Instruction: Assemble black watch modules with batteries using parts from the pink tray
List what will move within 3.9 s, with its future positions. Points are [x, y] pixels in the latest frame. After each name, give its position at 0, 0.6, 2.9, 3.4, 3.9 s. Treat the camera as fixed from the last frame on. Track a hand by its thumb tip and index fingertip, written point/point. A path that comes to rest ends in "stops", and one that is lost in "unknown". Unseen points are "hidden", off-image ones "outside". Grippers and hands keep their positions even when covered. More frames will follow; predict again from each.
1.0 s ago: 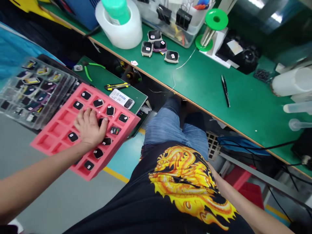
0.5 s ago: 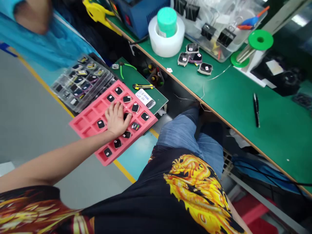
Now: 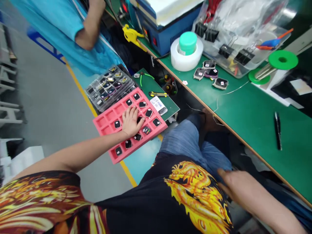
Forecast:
right hand: [215, 175]/[214, 173] [194, 137]/[192, 133] unknown

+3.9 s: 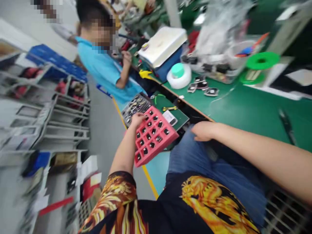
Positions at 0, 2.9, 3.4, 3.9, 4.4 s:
black watch module with white sticker: [145, 117] [119, 113] hidden hidden hidden
left hand: [143, 115]/[142, 116] [120, 113]/[117, 112] unknown

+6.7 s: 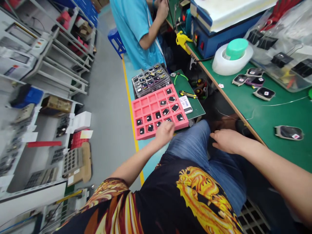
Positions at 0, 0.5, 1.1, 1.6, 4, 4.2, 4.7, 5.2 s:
black watch module with dark frame: [158, 115] [158, 114] [248, 113] [267, 112] stops
left hand: [174, 127]/[176, 127] [159, 116]/[158, 115] [247, 112]/[254, 108] [273, 111]/[276, 105] unknown

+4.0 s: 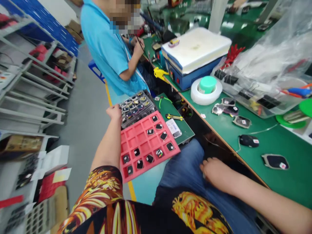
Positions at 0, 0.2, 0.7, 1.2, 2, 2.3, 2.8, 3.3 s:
right hand: [208, 173]/[204, 171] [208, 175]/[205, 171] [208, 174]/[207, 167] stops

